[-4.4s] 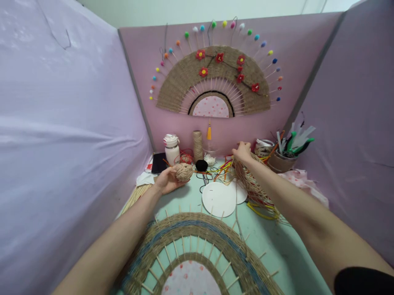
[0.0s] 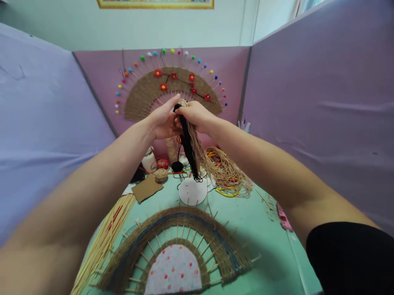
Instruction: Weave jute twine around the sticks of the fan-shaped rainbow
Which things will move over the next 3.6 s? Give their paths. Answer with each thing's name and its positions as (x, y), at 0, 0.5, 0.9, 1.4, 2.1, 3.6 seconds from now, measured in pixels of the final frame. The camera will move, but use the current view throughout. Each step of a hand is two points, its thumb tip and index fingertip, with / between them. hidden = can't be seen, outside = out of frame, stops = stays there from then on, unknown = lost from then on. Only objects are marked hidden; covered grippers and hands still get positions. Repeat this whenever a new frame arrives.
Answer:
black yarn bundle: (188, 143) (187, 156) (185, 156) (184, 157) (179, 159) (184, 162)
coil of jute twine: (197, 143) (177, 147) (194, 145) (196, 146) (192, 145) (200, 152)
left hand: (181, 94)/(186, 113) (178, 118)/(186, 118) (181, 116)/(192, 117) (178, 123)/(182, 124) (187, 132)/(185, 130) (187, 138)/(186, 134)
right hand: (175, 112)/(175, 113) (188, 133)/(185, 131) (186, 137)/(189, 132) (194, 133)/(194, 133) (187, 132)/(190, 133) (190, 135)/(191, 134)

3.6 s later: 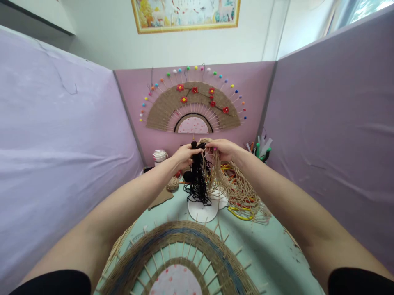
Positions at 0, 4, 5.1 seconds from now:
coil of jute twine: (215, 168) (193, 202) (231, 156)
left hand: (203, 150)/(202, 146) (179, 175)/(180, 173) (188, 180)/(190, 179)

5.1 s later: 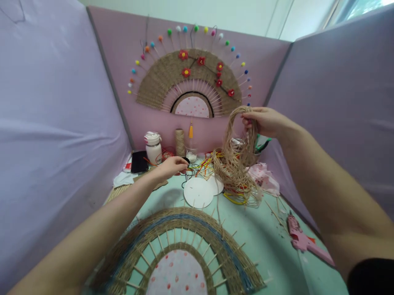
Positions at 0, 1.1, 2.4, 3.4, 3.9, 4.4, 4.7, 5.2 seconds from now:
coil of jute twine: (239, 143) (200, 148) (159, 139) (186, 148) (196, 168) (198, 188) stops
left hand: (188, 167)/(189, 166) (206, 107)/(215, 119) (149, 110)/(152, 103) (203, 96)/(198, 111) (188, 152)/(186, 141) (183, 182)/(183, 172) (190, 263)/(192, 243) outside
right hand: (240, 117)/(242, 117) (218, 122)/(215, 126) (264, 142)/(268, 144) (369, 128)/(382, 133) unknown

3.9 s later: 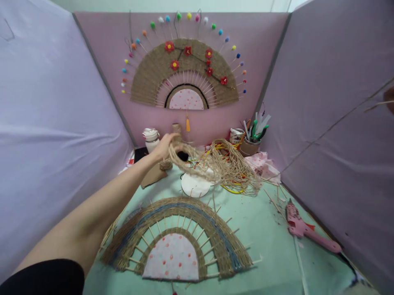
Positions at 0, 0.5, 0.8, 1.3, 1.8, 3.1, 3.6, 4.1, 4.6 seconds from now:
coil of jute twine: (191, 161) (195, 180) stops
woven rainbow fan with blue stripe: (175, 232) (175, 232) (175, 232) (175, 232) (171, 237) (174, 269) (172, 273) (171, 276) (172, 277)
left hand: (181, 145)/(180, 135) (174, 174)/(176, 164) (175, 243)/(180, 227) outside (228, 271)/(239, 267) outside outside outside outside

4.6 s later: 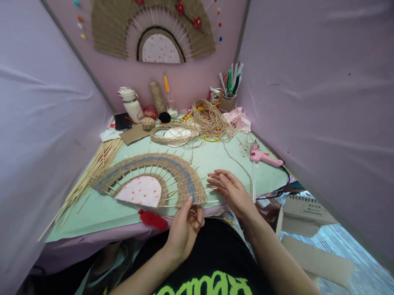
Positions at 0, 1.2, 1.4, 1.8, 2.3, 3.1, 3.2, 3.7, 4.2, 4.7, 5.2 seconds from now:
woven rainbow fan with blue stripe: (150, 177) (146, 177) (147, 177) (147, 179) (147, 179) (158, 179) (158, 180) (155, 176) (152, 176) (156, 176) (157, 178)
left hand: (192, 196)/(196, 210) (196, 203)/(194, 212) (199, 205)/(201, 215) (225, 230)/(232, 240) (189, 165)/(193, 160) (188, 160)/(188, 160) (187, 159)/(187, 160) (188, 157)/(187, 159) (189, 158)/(188, 161) (189, 157)/(187, 161) (186, 160)/(187, 164)
right hand: (220, 174)/(216, 173) (209, 169)/(198, 170) (207, 171)/(200, 171) (216, 174)/(215, 168) (225, 178)/(220, 181) (219, 169)/(215, 173) (218, 166)/(215, 170) (207, 158)/(205, 163) (203, 156)/(202, 162) (234, 152)/(232, 148) (261, 158)/(261, 152)

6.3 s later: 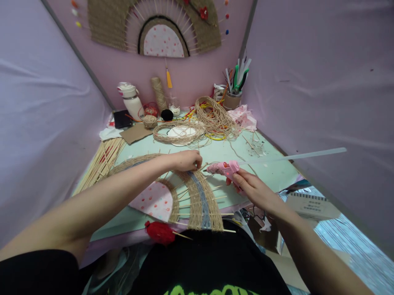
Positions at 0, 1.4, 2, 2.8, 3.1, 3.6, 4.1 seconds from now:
pink hot glue gun: (227, 170) (225, 171) (245, 161) (276, 161) stops
left hand: (194, 168)/(199, 169) (195, 168)/(199, 170) (196, 169)/(200, 165) (196, 170)/(201, 158) (198, 170)/(201, 159) (200, 172)/(203, 162) (200, 178)/(207, 166)
right hand: (232, 173)/(229, 183) (231, 174)/(230, 186) (248, 167)/(242, 174) (246, 160)/(238, 152) (211, 163)/(211, 163) (219, 167)/(217, 170) (212, 174)/(213, 173)

